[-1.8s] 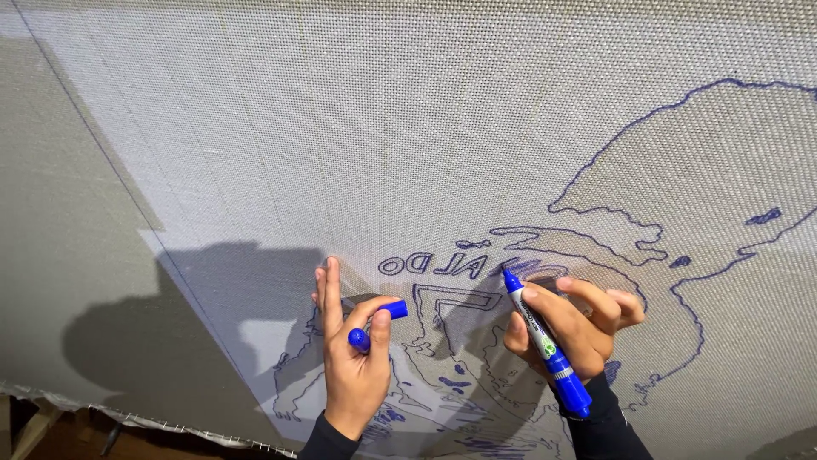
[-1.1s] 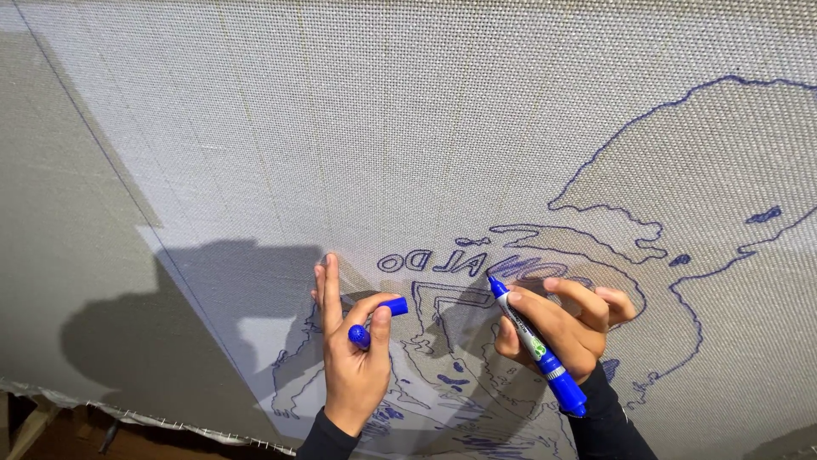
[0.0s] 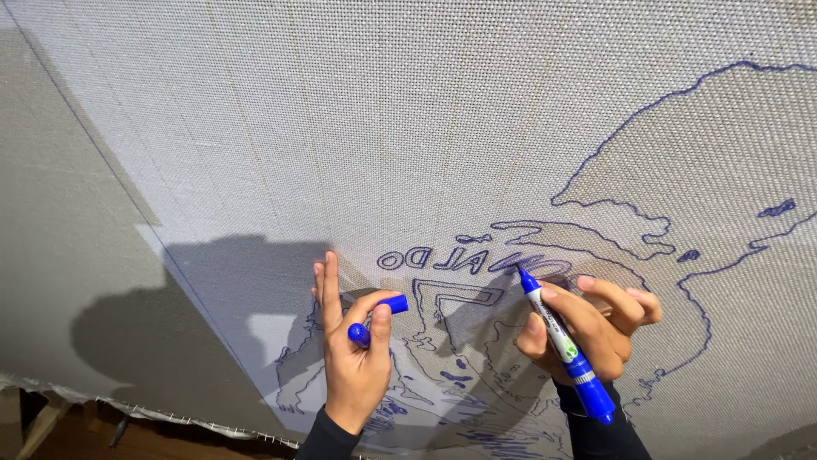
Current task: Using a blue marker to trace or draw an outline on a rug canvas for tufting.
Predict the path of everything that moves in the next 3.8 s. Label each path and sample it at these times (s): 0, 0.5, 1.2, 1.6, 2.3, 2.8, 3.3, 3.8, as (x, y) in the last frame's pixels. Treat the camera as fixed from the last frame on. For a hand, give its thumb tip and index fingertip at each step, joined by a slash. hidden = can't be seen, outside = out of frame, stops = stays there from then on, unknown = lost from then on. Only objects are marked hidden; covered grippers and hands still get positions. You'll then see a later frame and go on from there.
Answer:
uncapped blue marker: (566, 346) (556, 343) (558, 339) (553, 344) (547, 348) (552, 352) stops
right hand: (533, 313)/(547, 300) (517, 310)/(538, 294) (521, 303)/(544, 292) (517, 311)/(538, 296) (515, 312)/(526, 300) (521, 318)/(536, 307) (521, 312)/(535, 300) (523, 312)/(540, 300)

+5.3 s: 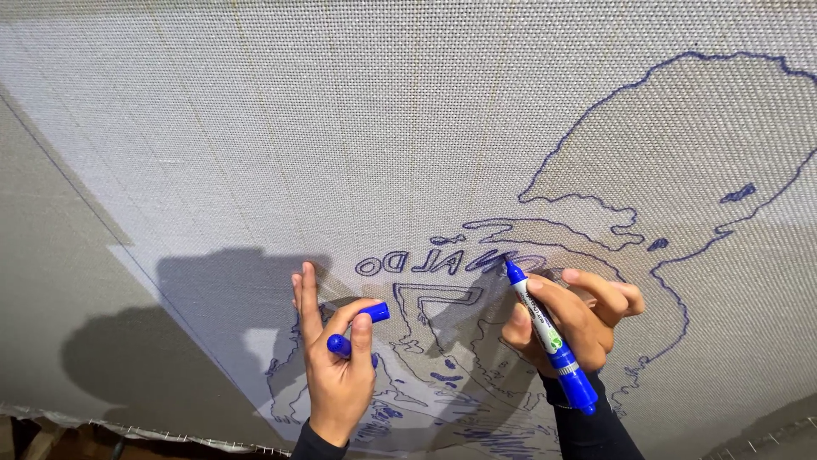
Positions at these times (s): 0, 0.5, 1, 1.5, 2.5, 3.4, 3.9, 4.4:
right hand: (516, 303)/(532, 289) (509, 305)/(523, 291) (525, 296)/(542, 284) (527, 299)/(544, 286) (505, 313)/(516, 296) (512, 308)/(525, 293) (513, 301)/(525, 287) (522, 293)/(538, 279)

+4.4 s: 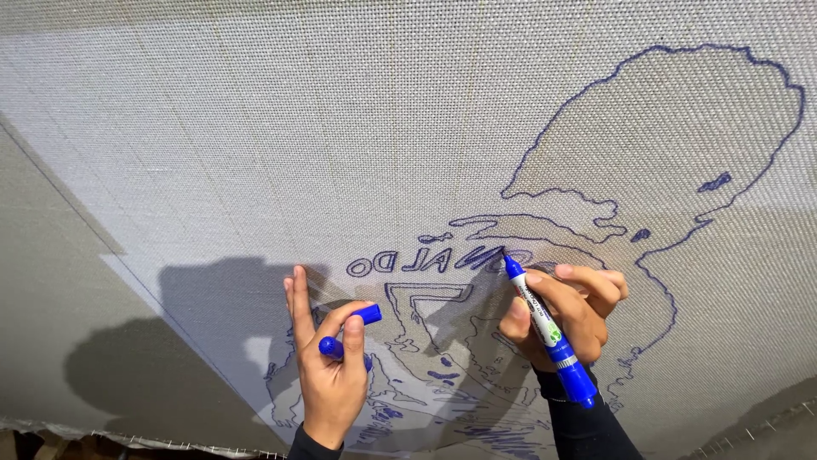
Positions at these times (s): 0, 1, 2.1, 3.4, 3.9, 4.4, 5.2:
uncapped blue marker: (549, 330) (534, 337) (522, 344) (531, 343) stops
right hand: (516, 296)/(532, 282) (499, 306)/(517, 290) (488, 311)/(500, 297) (498, 309)/(511, 294) (488, 310)/(505, 296) (495, 310)/(509, 295) (495, 310)/(508, 297)

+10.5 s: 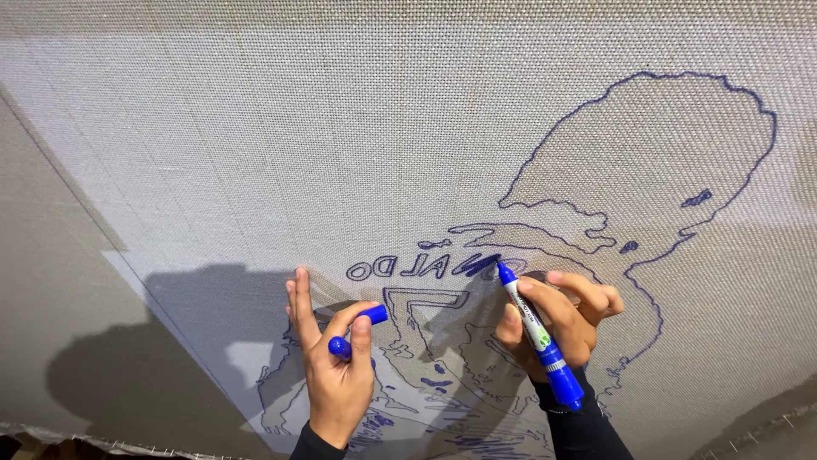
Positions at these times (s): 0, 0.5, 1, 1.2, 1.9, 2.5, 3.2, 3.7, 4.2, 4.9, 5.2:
uncapped blue marker: (539, 336) (530, 339) (510, 346) (510, 346) (508, 344) (506, 343) (509, 342) (513, 340) (517, 338) stops
right hand: (505, 303)/(523, 286) (495, 306)/(513, 290) (475, 314)/(488, 298) (476, 313)/(488, 299) (472, 313)/(485, 296) (470, 312)/(484, 293) (470, 311)/(488, 293) (476, 310)/(492, 293) (480, 308)/(499, 291) (483, 308)/(501, 289) (484, 305)/(506, 287)

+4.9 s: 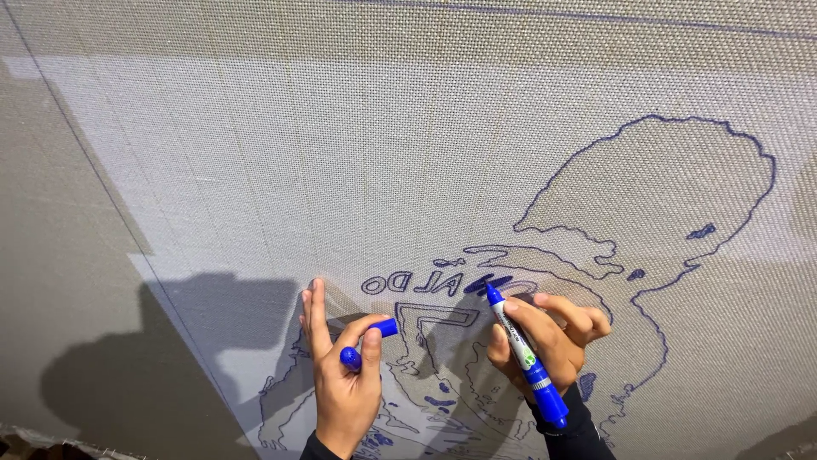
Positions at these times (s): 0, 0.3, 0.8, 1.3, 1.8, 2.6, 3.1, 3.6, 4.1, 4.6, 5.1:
uncapped blue marker: (525, 355) (527, 354) (520, 361) (511, 365) (505, 369) (541, 383) (545, 376) (609, 382) (632, 370) (640, 371) (612, 378)
blue marker cap: (384, 328) (384, 328) (384, 330) (384, 331) (385, 332) (390, 336) (405, 352) (399, 385) (424, 391) (469, 373) (464, 367)
capped blue marker: (351, 359) (351, 359) (350, 361) (351, 361) (352, 360) (358, 366) (375, 381) (369, 413) (398, 426) (444, 408) (438, 403)
left hand: (377, 332)/(385, 324) (376, 334)/(384, 325) (376, 334)/(384, 325) (375, 335)/(384, 326) (378, 336)/(385, 325) (385, 338)/(389, 328) (401, 354)/(404, 343) (390, 384)/(396, 376) (416, 395)/(420, 385) (465, 378)/(467, 369) (460, 371)/(457, 358)
right hand: (490, 324)/(509, 306) (492, 322)/(513, 306) (487, 329)/(502, 316) (478, 334)/(491, 315) (471, 338)/(482, 319) (510, 351)/(524, 338) (512, 345)/(532, 330) (575, 347)/(591, 336) (594, 343)/(614, 320) (597, 350)/(614, 323) (574, 355)/(593, 334)

